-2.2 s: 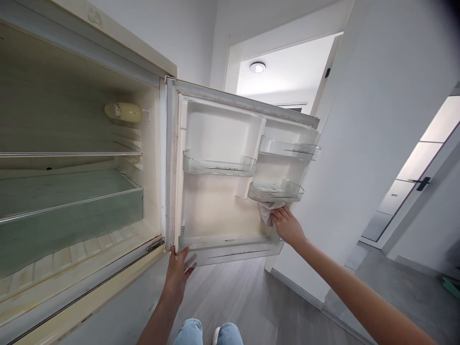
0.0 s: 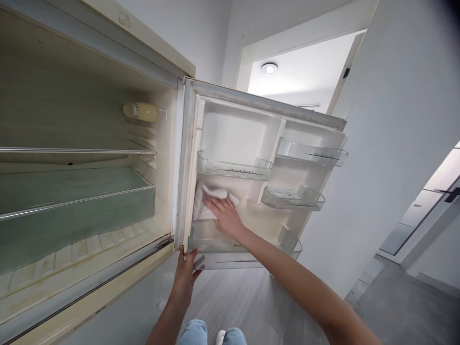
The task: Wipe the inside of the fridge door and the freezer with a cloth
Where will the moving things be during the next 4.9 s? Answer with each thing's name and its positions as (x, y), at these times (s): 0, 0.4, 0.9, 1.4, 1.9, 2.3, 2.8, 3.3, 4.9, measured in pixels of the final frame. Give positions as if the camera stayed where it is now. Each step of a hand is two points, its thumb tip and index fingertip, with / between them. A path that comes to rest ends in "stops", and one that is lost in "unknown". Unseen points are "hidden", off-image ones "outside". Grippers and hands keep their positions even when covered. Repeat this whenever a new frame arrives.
white cleaning cloth: (210, 200) (203, 200) (199, 225) (199, 236) (224, 239) (252, 239) (274, 220) (247, 215) (255, 240)
right hand: (214, 215)/(204, 200) (198, 216)/(197, 195) (203, 238)/(194, 221) (204, 244)/(196, 245) (232, 242)/(223, 242) (259, 239)/(253, 244) (279, 222)/(274, 224) (261, 229)/(245, 217) (261, 236)/(257, 242)

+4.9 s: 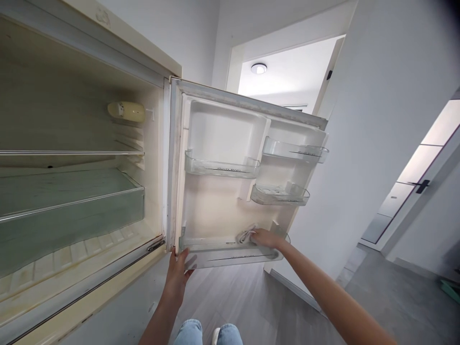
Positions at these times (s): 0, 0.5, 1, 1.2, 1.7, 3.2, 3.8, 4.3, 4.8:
white cleaning cloth: (247, 237) (193, 231) (197, 236) (192, 242) (210, 240) hidden (263, 224) (265, 228) (263, 243)
right hand: (252, 233)/(249, 238) (195, 216)/(190, 220) (197, 229)/(193, 233) (188, 246)/(190, 253) (214, 245)/(223, 252) unknown

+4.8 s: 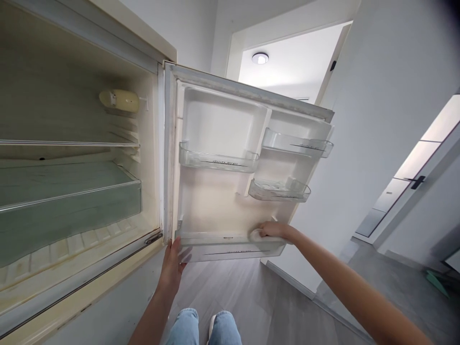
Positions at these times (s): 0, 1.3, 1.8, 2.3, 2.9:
white cleaning cloth: (259, 237) (242, 250) (193, 252) (190, 251) (241, 258)
left hand: (179, 237)/(179, 234) (182, 236)/(182, 234) (163, 248)/(177, 243) (163, 251)/(175, 248) (164, 247)/(175, 242)
right hand: (263, 235)/(262, 238) (228, 260)/(238, 244) (178, 271)/(174, 251) (170, 275)/(165, 259) (239, 271)/(228, 257)

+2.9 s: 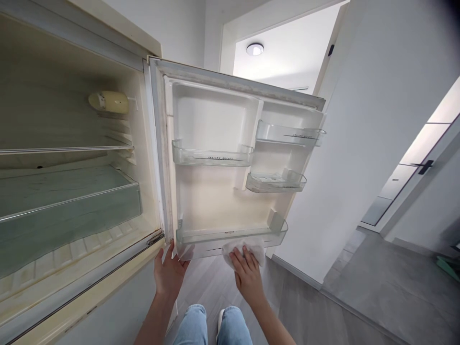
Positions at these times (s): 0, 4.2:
white cleaning cloth: (243, 254) (208, 309)
left hand: (165, 248)/(176, 242) (180, 322)/(190, 312)
right hand: (241, 267)/(230, 254) (230, 311)/(222, 302)

